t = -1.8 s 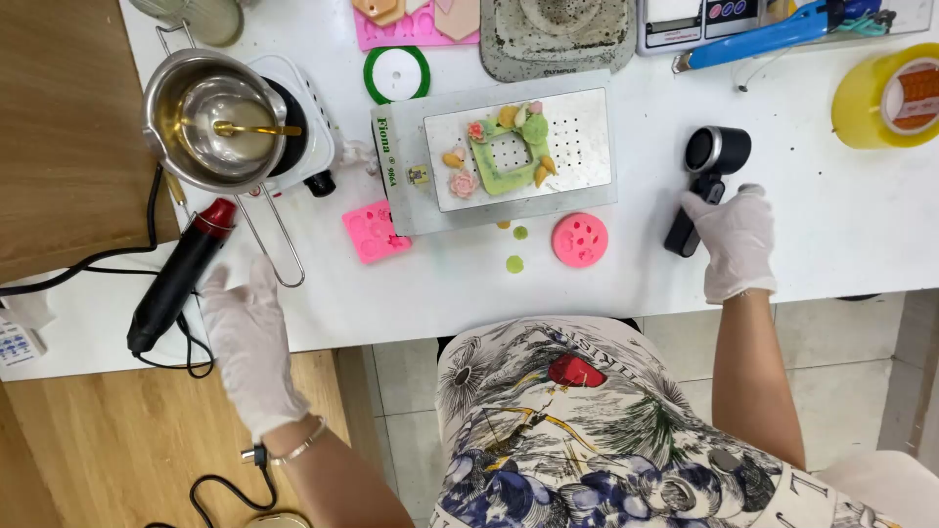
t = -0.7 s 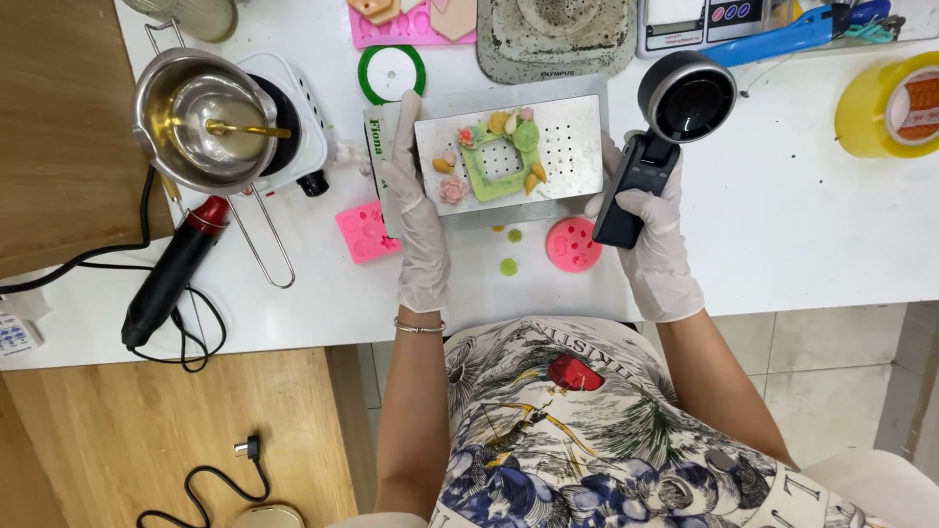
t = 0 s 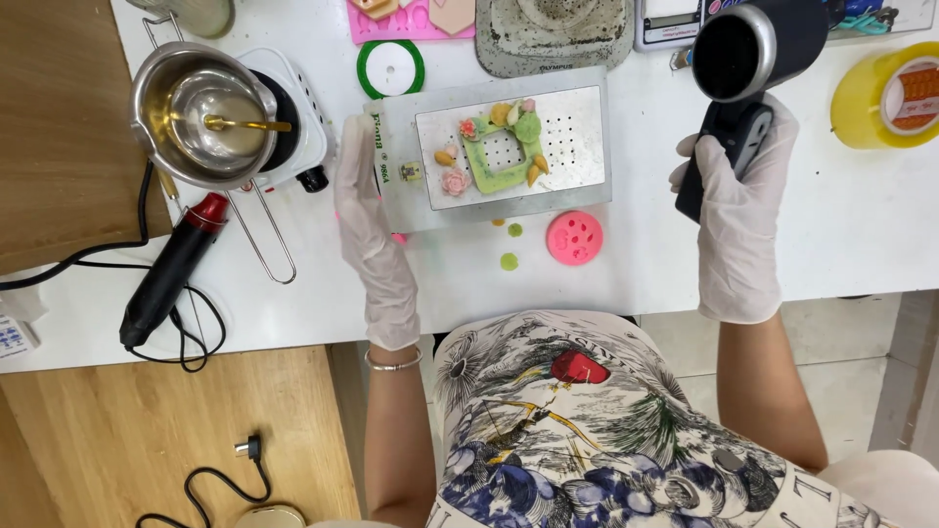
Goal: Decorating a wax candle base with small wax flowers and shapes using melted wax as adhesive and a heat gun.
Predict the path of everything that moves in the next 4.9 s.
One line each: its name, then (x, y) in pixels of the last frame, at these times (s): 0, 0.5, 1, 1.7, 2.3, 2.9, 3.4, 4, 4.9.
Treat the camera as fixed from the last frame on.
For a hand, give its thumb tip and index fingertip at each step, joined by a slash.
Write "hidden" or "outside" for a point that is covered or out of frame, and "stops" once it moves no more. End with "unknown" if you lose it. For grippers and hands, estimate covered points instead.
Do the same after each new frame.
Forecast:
black handheld mini fan: (744, 91) (718, 81) (669, 84) (615, 68) (612, 97) (600, 102) (602, 103) (611, 102) (592, 185)
left hand: (354, 202)/(354, 127) (440, 190)/(432, 151) (668, 295)/(643, 225) (527, 213)/(496, 73) (516, 217)/(486, 126) (517, 217)/(486, 129) (520, 205)/(486, 112) (530, 195)/(516, 108) (515, 251)/(474, 114)
right hand: (707, 138)/(742, 106) (717, 114)/(730, 81) (660, 142)/(705, 90) (610, 125)/(647, 71) (605, 156)/(642, 109) (593, 158)/(635, 108) (594, 159)/(633, 110) (604, 162)/(643, 110) (580, 223)/(621, 197)

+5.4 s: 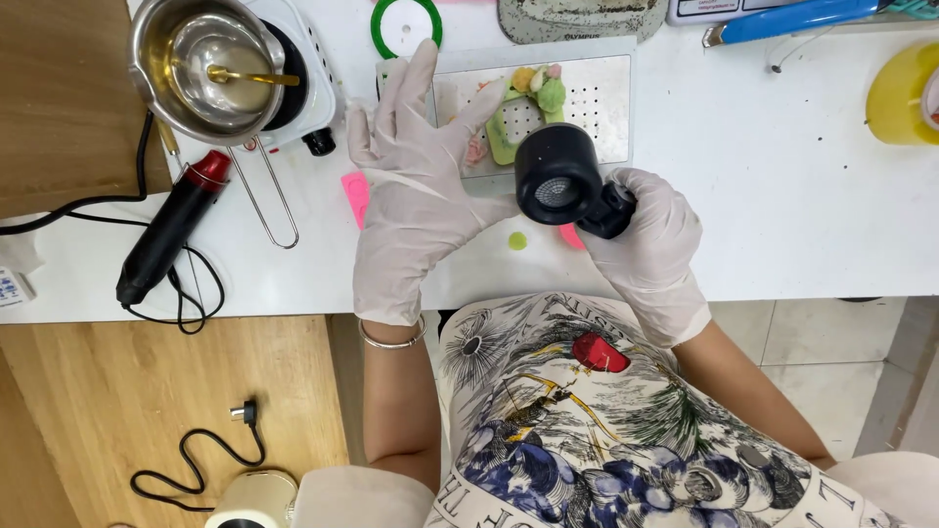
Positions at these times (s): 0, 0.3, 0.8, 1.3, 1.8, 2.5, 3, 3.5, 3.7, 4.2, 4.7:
black handheld mini fan: (569, 182) (542, 215) (523, 221) (528, 189) (535, 171) (636, 62) (623, 56) (648, 56) (645, 55) (639, 52) (622, 29)
left hand: (536, 207)/(500, 94) (508, 211)/(492, 116) (479, 249)/(464, 151) (481, 251)/(467, 153) (482, 251)/(464, 153) (479, 242)/(459, 149) (478, 207)/(454, 144) (514, 112)/(544, 50) (514, 113)/(543, 54) (512, 110)/(528, 48) (379, 216)/(359, 167)
right hand: (584, 203)/(620, 177) (563, 230)/(594, 209) (545, 243)/(574, 212) (554, 215)/(583, 187) (553, 199)/(587, 170) (619, 124)/(656, 73) (615, 124)/(644, 73) (626, 120)/(663, 68) (623, 122)/(658, 68) (620, 123)/(655, 67) (628, 85)/(646, 20)

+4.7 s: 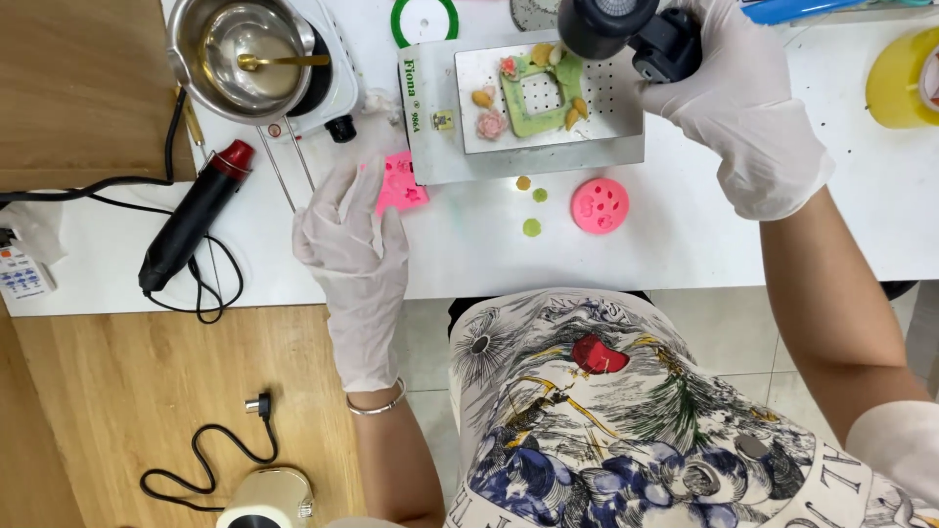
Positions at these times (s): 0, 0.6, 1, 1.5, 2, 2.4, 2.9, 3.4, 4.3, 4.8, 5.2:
black handheld mini fan: (631, 29) (646, 37) (649, 59) (635, 65) (656, 60) (642, 102) (584, 106) (583, 103) (691, 51) (726, 64) (710, 51)
left hand: (392, 213)/(373, 164) (407, 257)/(382, 215) (418, 254)/(408, 214) (422, 261)/(394, 224) (426, 261)/(400, 225) (436, 251)/(422, 215) (436, 256)/(433, 222) (434, 260)/(431, 226) stops
right hand: (637, 84)/(655, 20) (644, 87)/(667, 40) (641, 116)/(692, 64) (620, 123)/(676, 67) (628, 124)/(689, 71) (612, 161)/(674, 108) (577, 164)/(628, 108) (571, 167)/(626, 108) (667, 90)/(702, 22) (682, 31)/(694, 33) (678, 54)/(694, 41)

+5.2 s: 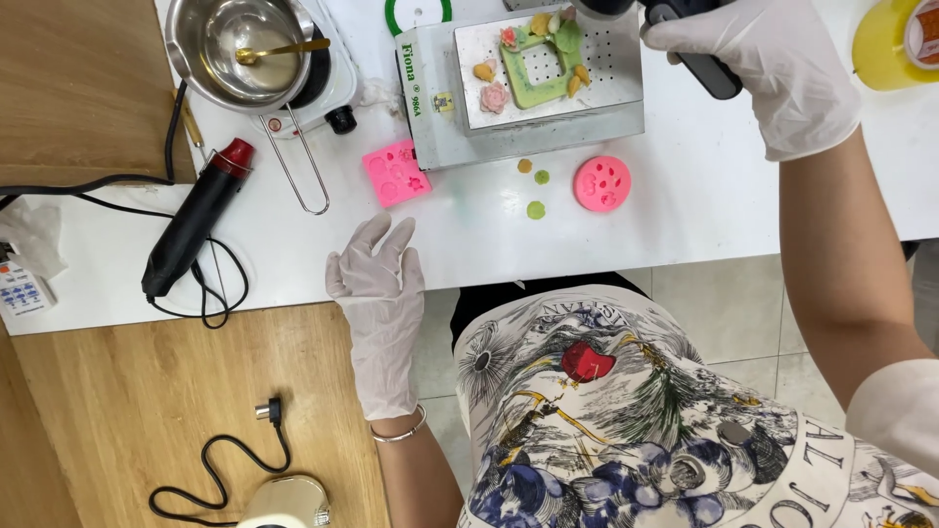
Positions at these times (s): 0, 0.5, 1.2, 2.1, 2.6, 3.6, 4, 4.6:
black handheld mini fan: (682, 37) (592, 86) (557, 108) (696, 44) (694, 42) (578, 121) (561, 152) (552, 157)
left hand: (419, 256)/(413, 224) (424, 251)/(418, 220) (425, 252)/(423, 223) (420, 255)/(415, 226) (423, 252)/(420, 223) (470, 226)/(401, 152) (493, 191)/(438, 88) (494, 168)/(441, 90)
right hand: (651, 40)/(667, 28) (599, 139)/(634, 83) (573, 162)/(594, 102) (642, 13)/(648, 3) (643, 9)/outside (580, 166)/(607, 118) (573, 188)/(593, 151) (564, 191)/(587, 152)

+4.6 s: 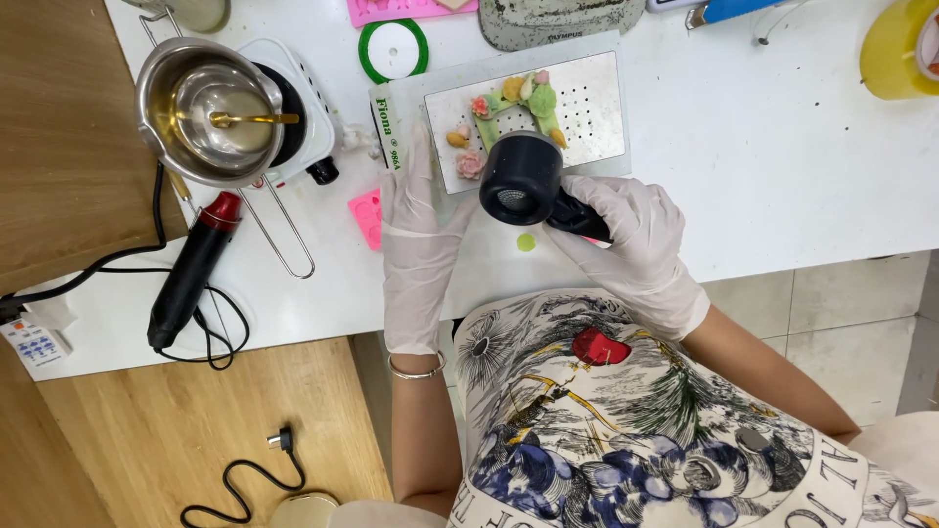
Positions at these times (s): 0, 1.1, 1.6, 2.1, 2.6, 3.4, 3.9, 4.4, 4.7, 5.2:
black handheld mini fan: (537, 188) (552, 175) (552, 175) (556, 172) (545, 185) (561, 165) (555, 172) stops
left hand: (481, 197)/(420, 128) (473, 194)/(429, 138) (471, 195)/(432, 150) stops
right hand: (552, 219)/(571, 184) (570, 212)/(586, 174) (568, 213)/(585, 174) (571, 212)/(590, 170) (558, 221)/(574, 182) (572, 208)/(595, 164) (562, 212)/(589, 169) stops

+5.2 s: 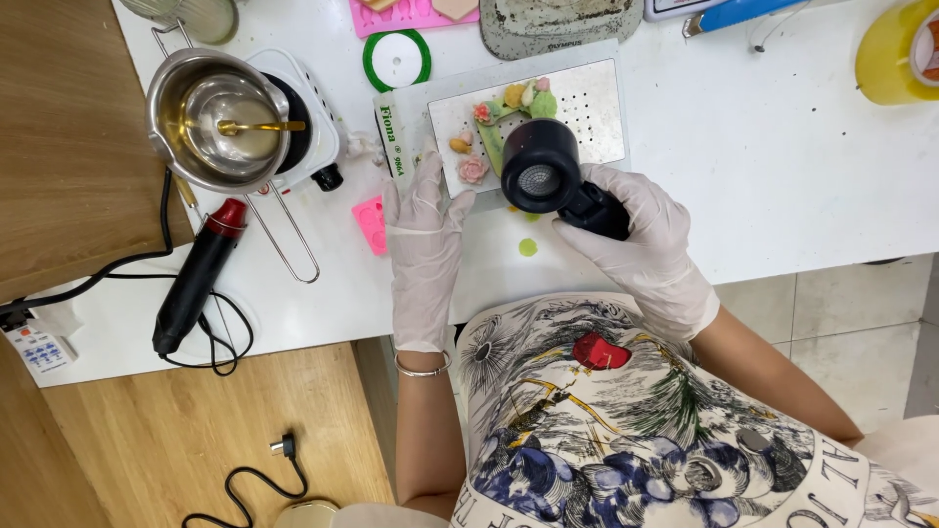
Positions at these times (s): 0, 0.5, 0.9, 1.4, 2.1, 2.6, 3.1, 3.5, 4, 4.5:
black handheld mini fan: (559, 177) (602, 158) (609, 158) (605, 159) (620, 160) (622, 158) (617, 159) (616, 160) (620, 159) (591, 162)
pale pink wax rose: (472, 169) (472, 169) (467, 162) (467, 160) (500, 105) (484, 125) (480, 135) stops
left hand: (470, 197)/(435, 155) (480, 186)/(436, 155) (484, 174)/(453, 155) (481, 174)/(447, 157) (509, 114)/(482, 102) (495, 127)/(464, 124) (496, 138)/(462, 140) (501, 148)/(462, 138) (487, 177)/(428, 127) (469, 170)/(440, 118)
right hand: (561, 221)/(587, 174) (586, 210)/(630, 161) (593, 212)/(637, 161) (590, 213)/(637, 162) (601, 216)/(651, 166) (601, 214)/(651, 164) (596, 214)/(646, 164) (597, 216)/(646, 165) (598, 215)/(647, 165) (581, 219)/(615, 160)

